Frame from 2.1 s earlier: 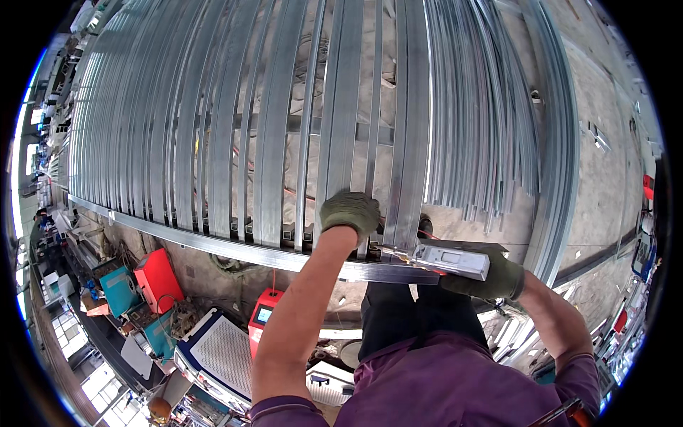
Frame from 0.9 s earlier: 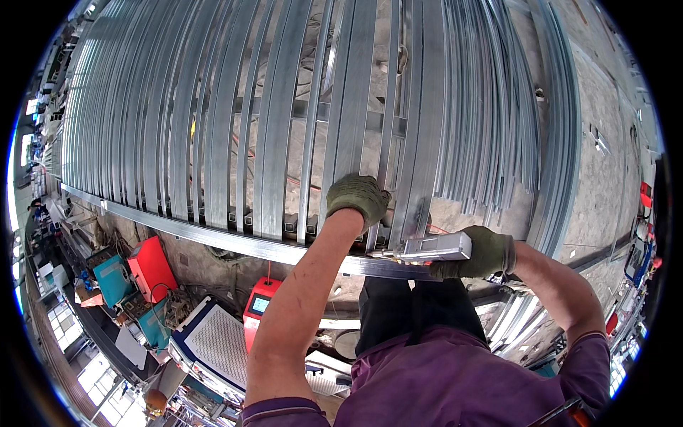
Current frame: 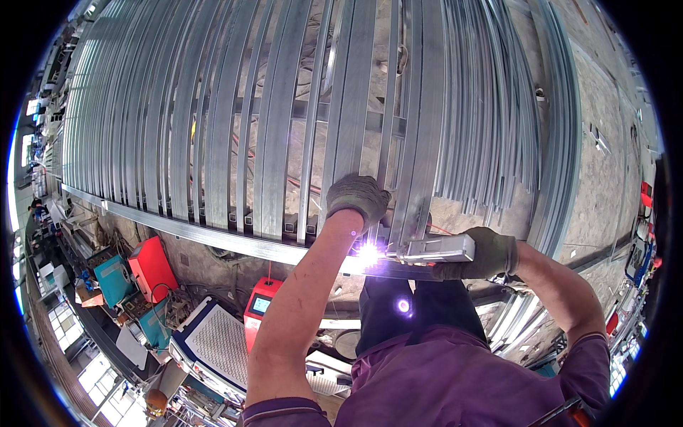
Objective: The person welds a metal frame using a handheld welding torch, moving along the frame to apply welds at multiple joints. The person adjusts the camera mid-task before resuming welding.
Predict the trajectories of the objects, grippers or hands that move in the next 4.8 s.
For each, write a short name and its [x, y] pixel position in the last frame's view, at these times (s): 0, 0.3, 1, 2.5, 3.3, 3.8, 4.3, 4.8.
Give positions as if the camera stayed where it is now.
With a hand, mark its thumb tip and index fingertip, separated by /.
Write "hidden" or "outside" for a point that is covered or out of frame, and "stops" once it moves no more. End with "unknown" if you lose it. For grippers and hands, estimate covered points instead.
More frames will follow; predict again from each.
silver handheld welding torch: [437, 250] [439, 251] [445, 256] [414, 280] [438, 279] [416, 250] [393, 241] [391, 242]
left hand: [387, 194]/[367, 198] [388, 193]/[368, 198] [390, 193]/[367, 198] [379, 211]/[316, 185] [371, 198]/[308, 181] [360, 188]/[326, 181] [362, 191]/[333, 183] [363, 192]/[333, 182]
right hand: [439, 278]/[439, 259] [442, 279]/[443, 261] [449, 284]/[440, 251] [420, 309]/[416, 283] [445, 305]/[446, 282] [416, 276]/[411, 255] [395, 269]/[389, 247] [393, 270]/[389, 249]

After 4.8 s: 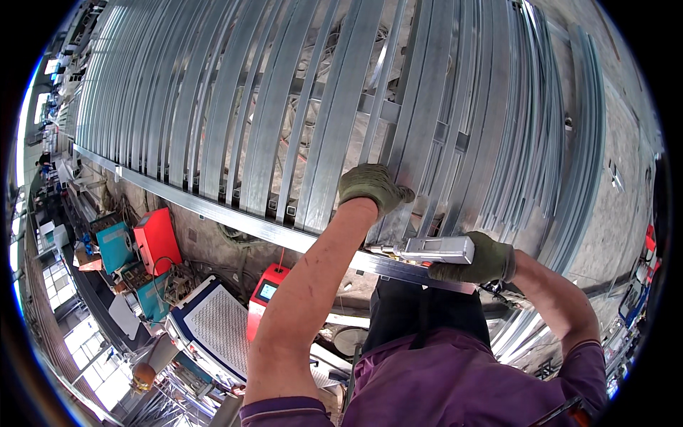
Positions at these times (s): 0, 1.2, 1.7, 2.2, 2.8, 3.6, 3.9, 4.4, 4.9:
silver handheld welding torch: [435, 251] [436, 253] [438, 254] [441, 255] [444, 256] [448, 258] stops
right hand: [436, 278]/[431, 258] [436, 278]/[434, 262] [439, 280]/[435, 261] [441, 281]/[441, 266] [444, 282]/[441, 265] [447, 282]/[445, 269] [449, 283]/[443, 267] [451, 284]/[450, 270] [454, 286]/[447, 263]

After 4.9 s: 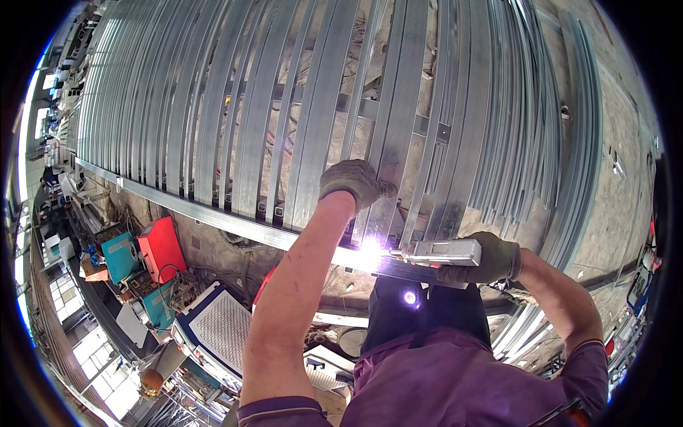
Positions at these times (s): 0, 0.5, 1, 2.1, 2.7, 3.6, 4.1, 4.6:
silver handheld welding torch: [443, 253] [445, 253] [448, 254] [453, 256] [458, 264] [434, 258] [430, 255] [418, 247]
right hand: [445, 281]/[438, 258] [447, 281]/[441, 261] [451, 281]/[443, 262] [455, 282]/[450, 264] [458, 292]/[457, 267] [430, 289]/[428, 263] [427, 286]/[426, 260] [414, 277]/[412, 253]

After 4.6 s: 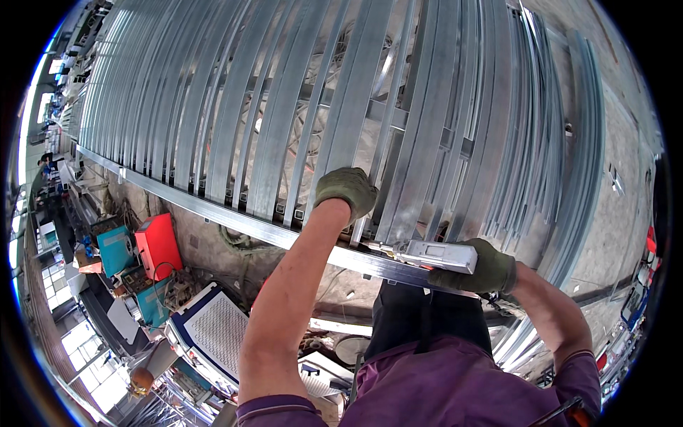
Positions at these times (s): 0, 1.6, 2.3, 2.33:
silver handheld welding torch: [439, 255] [443, 266] stops
right hand: [435, 284]/[431, 260] [440, 293]/[441, 269] [445, 293]/[445, 273] [446, 294]/[445, 273]

